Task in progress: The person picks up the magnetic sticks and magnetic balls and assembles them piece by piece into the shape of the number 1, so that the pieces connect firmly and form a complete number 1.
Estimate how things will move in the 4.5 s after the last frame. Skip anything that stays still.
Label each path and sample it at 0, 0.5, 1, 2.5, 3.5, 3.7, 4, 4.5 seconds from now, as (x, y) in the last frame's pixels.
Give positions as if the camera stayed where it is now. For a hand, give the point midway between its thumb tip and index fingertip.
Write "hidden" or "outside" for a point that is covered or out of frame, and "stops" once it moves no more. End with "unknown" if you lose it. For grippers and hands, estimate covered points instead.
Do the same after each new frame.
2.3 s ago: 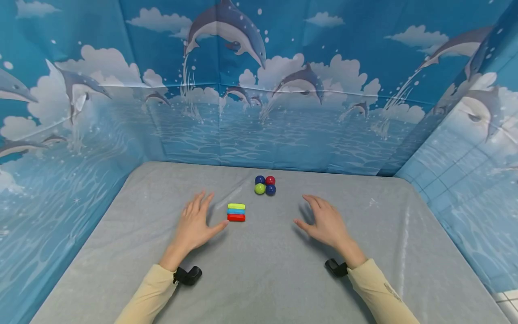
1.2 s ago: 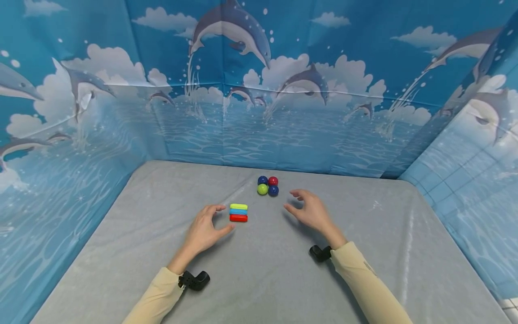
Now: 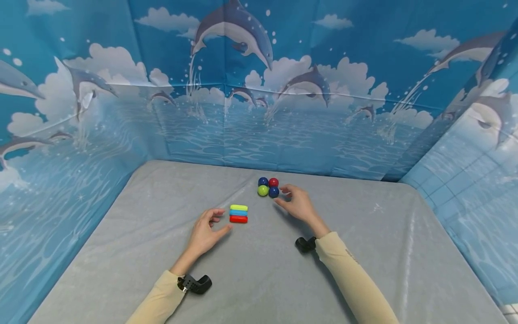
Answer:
left hand: (236, 219) (234, 218) (234, 218) (234, 219) (244, 221) (245, 222) (247, 222) (250, 225)

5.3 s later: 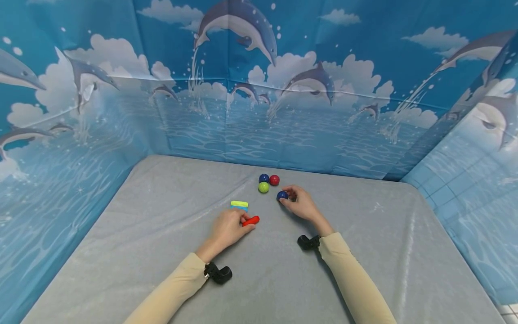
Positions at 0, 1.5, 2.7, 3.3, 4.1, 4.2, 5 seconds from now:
red magnetic stick: (251, 221) (263, 221) (269, 217) (271, 215) (273, 210) stops
left hand: (260, 223) (272, 223) (278, 219) (280, 216) (282, 212) stops

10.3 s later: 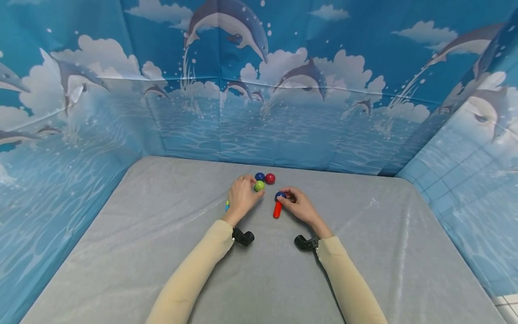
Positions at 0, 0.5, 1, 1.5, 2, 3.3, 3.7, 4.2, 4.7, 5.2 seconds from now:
lime green magnetic ball: (260, 186) (259, 186) (259, 185) (259, 185) (260, 185) (257, 189) (257, 191) (258, 195) (261, 199) (261, 206)
left hand: (268, 188) (267, 187) (268, 187) (269, 187) (269, 188) (267, 190) (269, 192) (270, 196) (270, 199) (272, 206)

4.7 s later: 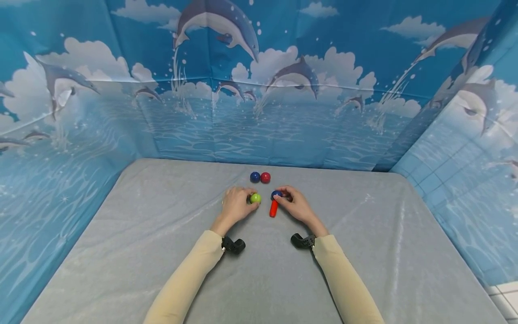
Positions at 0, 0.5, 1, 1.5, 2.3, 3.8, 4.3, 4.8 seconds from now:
lime green magnetic ball: (256, 198) (257, 205) (257, 209) (259, 214) (262, 218) (267, 218) stops
left hand: (266, 198) (267, 205) (266, 209) (268, 214) (271, 219) (275, 219) stops

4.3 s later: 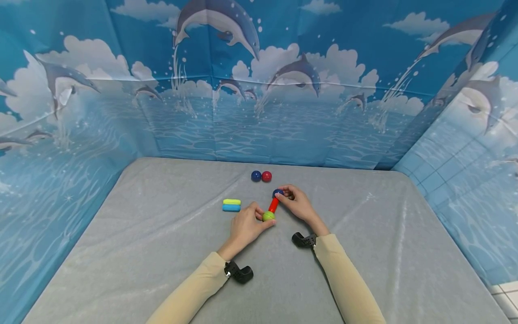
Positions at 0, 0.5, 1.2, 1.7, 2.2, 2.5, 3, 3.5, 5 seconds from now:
left hand: (277, 218) (280, 219) (282, 221) (282, 222) (273, 223) (255, 212) (240, 208) (241, 209) (242, 215)

